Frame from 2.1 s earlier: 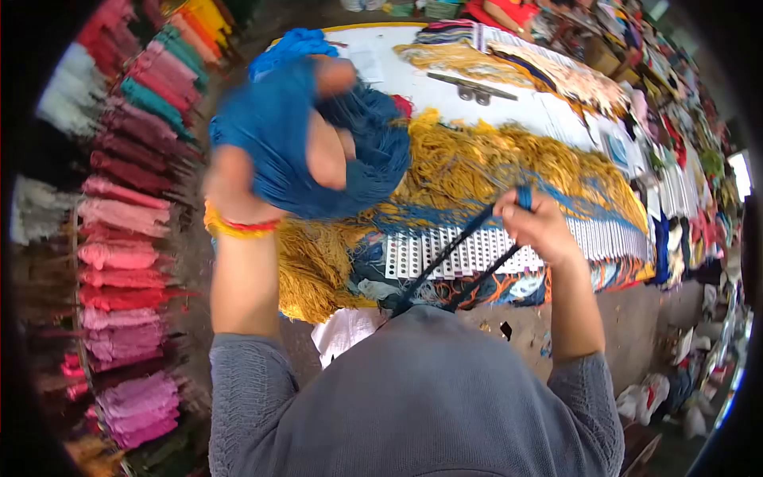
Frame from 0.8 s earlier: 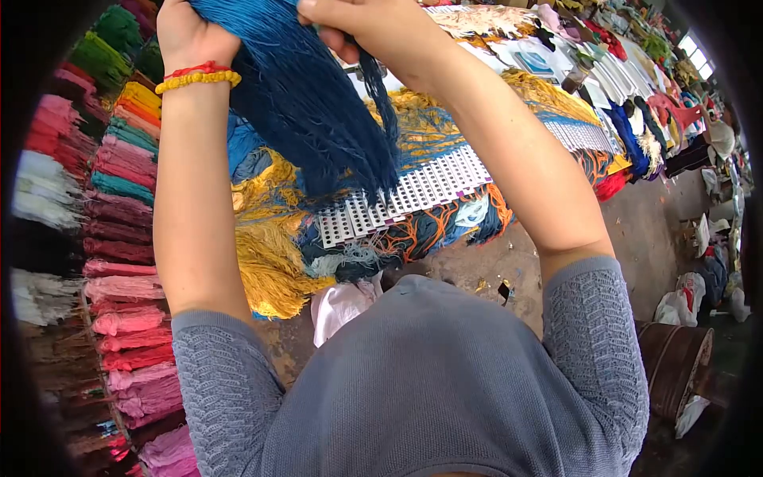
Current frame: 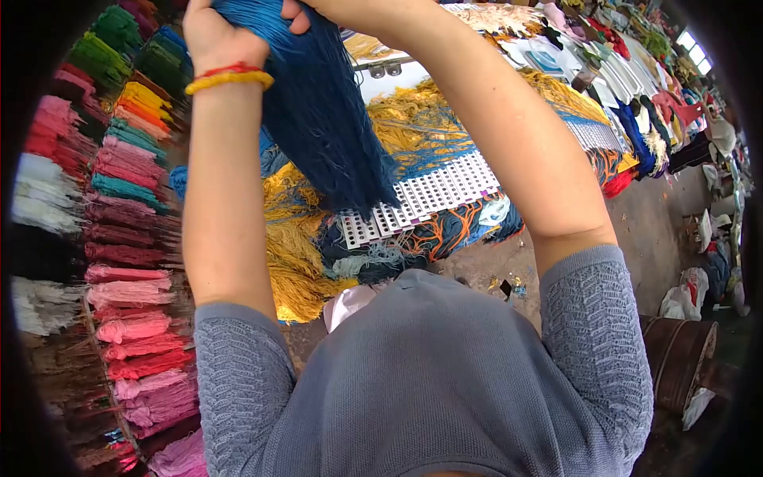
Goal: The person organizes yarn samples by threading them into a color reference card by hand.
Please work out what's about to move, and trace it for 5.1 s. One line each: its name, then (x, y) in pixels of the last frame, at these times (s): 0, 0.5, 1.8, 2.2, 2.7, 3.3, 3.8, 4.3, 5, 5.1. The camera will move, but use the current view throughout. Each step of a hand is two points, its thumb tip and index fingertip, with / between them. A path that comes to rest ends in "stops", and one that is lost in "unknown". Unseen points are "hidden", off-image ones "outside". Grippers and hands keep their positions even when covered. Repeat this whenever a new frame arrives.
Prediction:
thick dark blue yarn skein: (312, 95) (329, 100) (306, 177) (373, 209) (409, 198) (460, 221) (477, 242) (469, 173) (372, 203) (297, 151)
left hand: outside (236, 5)/outside (243, 70)/(253, 54) (334, 150)/(419, 185) (424, 151)/(451, 165) (492, 252)/(492, 250) (510, 271)/(507, 259) (449, 136)/(483, 133) (305, 179)/(316, 162) (235, 138)/(243, 123)
right hand: outside (286, 87)/(300, 43) (347, 262)/(348, 248) (439, 168)/(420, 140) (418, 225)/(436, 174) (514, 243)/(522, 221) (495, 244)/(494, 236) (486, 237)/(520, 191) (456, 227)/(455, 205) (429, 225)/(433, 203)

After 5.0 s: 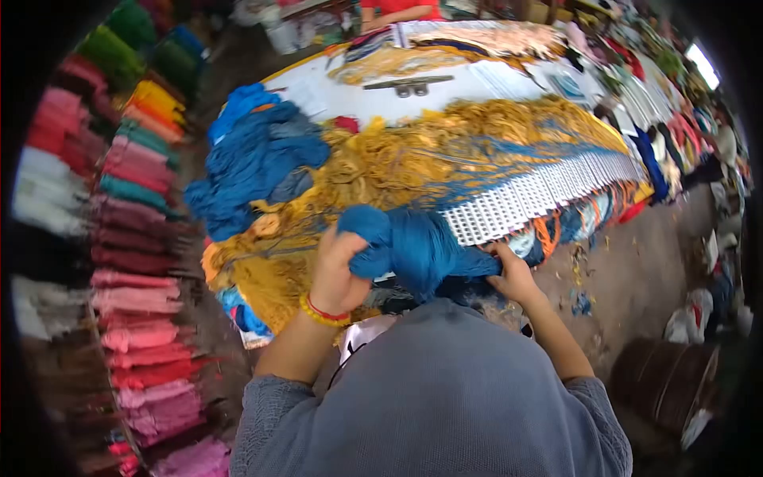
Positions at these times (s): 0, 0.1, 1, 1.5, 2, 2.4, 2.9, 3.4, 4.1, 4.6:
thick dark blue yarn skein: (411, 248) (342, 197) (238, 197) (238, 197) (238, 197) hidden hidden hidden hidden hidden
white woven sack: (364, 335) (364, 335) (364, 335) (364, 335) (364, 335) (364, 335) (366, 364) (358, 365) (353, 367) (362, 364)
large looped orange yarn hank: hidden hidden hidden hidden hidden hidden hidden (374, 356) (368, 371) hidden
left hand: (357, 237)/(370, 220) (276, 185)/(286, 167) (224, 231)/(214, 228) (348, 360)/(344, 356) (425, 389)/(425, 389) (394, 404)/(393, 405) (378, 390)/(370, 396) (343, 393)/(342, 391) (332, 391)/(334, 389) (334, 391)/(335, 389)
right hand: (489, 271)/(491, 250) (465, 271)/(469, 248) (414, 267)/(413, 256) (319, 206)/(305, 195) (325, 278)/(322, 274) (383, 394)/(381, 393) (379, 366)/(383, 360) (384, 367)/(380, 363) (362, 363)/(356, 363) (374, 367)/(369, 368)

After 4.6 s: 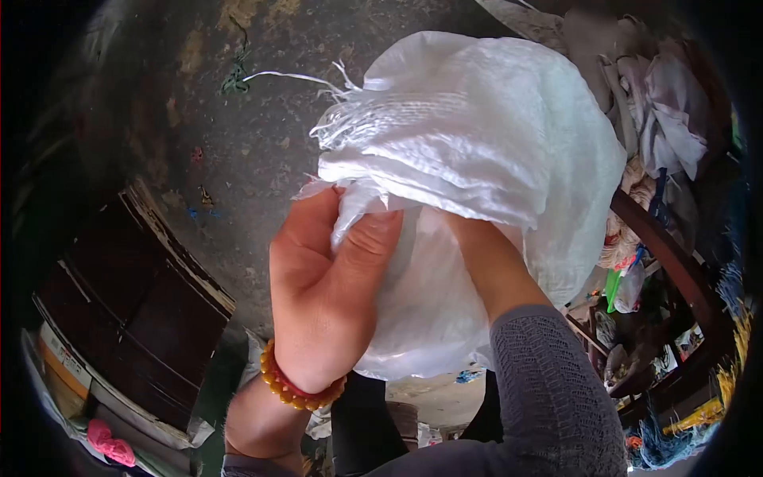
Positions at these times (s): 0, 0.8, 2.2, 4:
white woven sack: (465, 191) (533, 250) (528, 255) (464, 180)
left hand: (384, 201)/(383, 174) (389, 281)/(380, 253) (419, 366)/(373, 306) unknown

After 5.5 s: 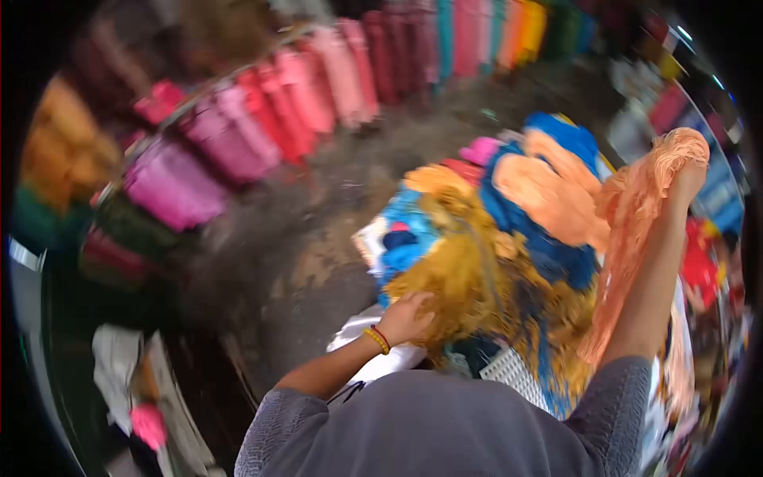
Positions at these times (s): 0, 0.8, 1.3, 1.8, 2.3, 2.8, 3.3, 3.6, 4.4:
large looped orange yarn hank: (602, 203) (572, 212) stops
peach cut yarn skein: hidden (73, 111) (73, 111) (73, 111) (74, 98) hidden (105, 234) (116, 274) (192, 392)
left hand: (430, 317)/(430, 297) (342, 454)/(338, 438) (208, 431)/(210, 424) (157, 372)/(163, 370) (120, 291)/(127, 289) (119, 285)/(124, 283) (96, 291)/(96, 286) (99, 298)/(100, 291) (161, 404)/(165, 402)
right hand: (687, 151)/(684, 138) (399, 341)/(401, 329) (132, 300)/(130, 289) (56, 207)/(55, 196) unknown

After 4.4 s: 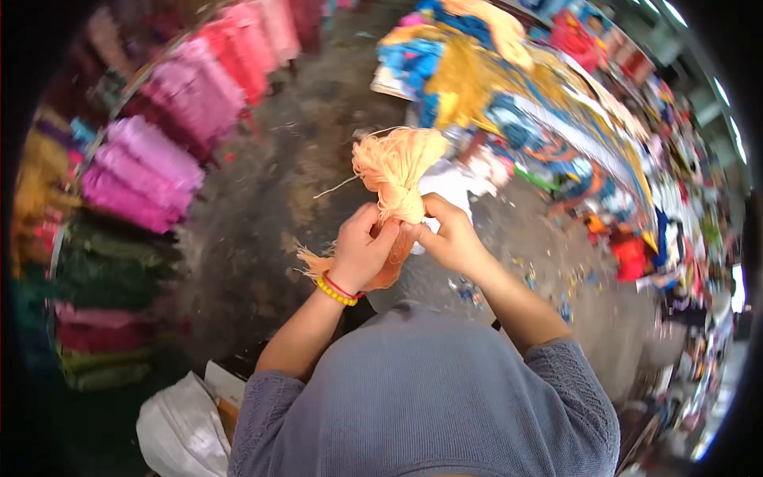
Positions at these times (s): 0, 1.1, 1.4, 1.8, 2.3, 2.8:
peach cut yarn skein: (393, 197) (505, 163) (513, 171) (552, 172) (588, 183) (583, 217)
left hand: (391, 219)/(390, 216) (505, 164)/(510, 165) (506, 164)/(505, 162) (551, 170)/(550, 176) (603, 182)/(599, 185) (597, 192)/(587, 188)
right hand: (406, 228)/(413, 214) (525, 167)/(519, 171) (525, 179)/(527, 186) (577, 174)/(567, 183) (608, 203)/(607, 199) (625, 228)/(614, 231)

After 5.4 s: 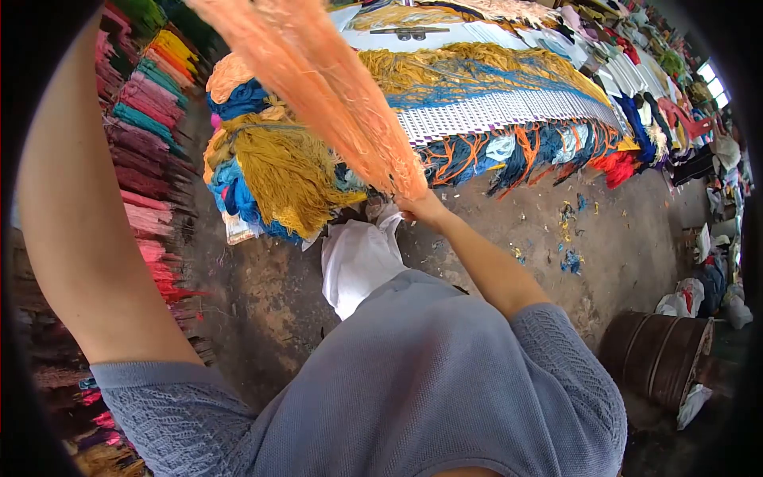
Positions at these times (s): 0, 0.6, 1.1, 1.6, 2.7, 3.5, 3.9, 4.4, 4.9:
peach cut yarn skein: (322, 89) (208, 150) (220, 170) (287, 168) (350, 225) (311, 182) (267, 149) (258, 103) (307, 63)
right hand: (397, 205)/(399, 203) (465, 202)/(462, 207) (499, 221)/(501, 223) (500, 250)/(504, 247) (380, 232)/(366, 240) (378, 201)/(370, 189) (377, 175)/(370, 173) (339, 178)/(339, 157) (374, 166)/(381, 143)

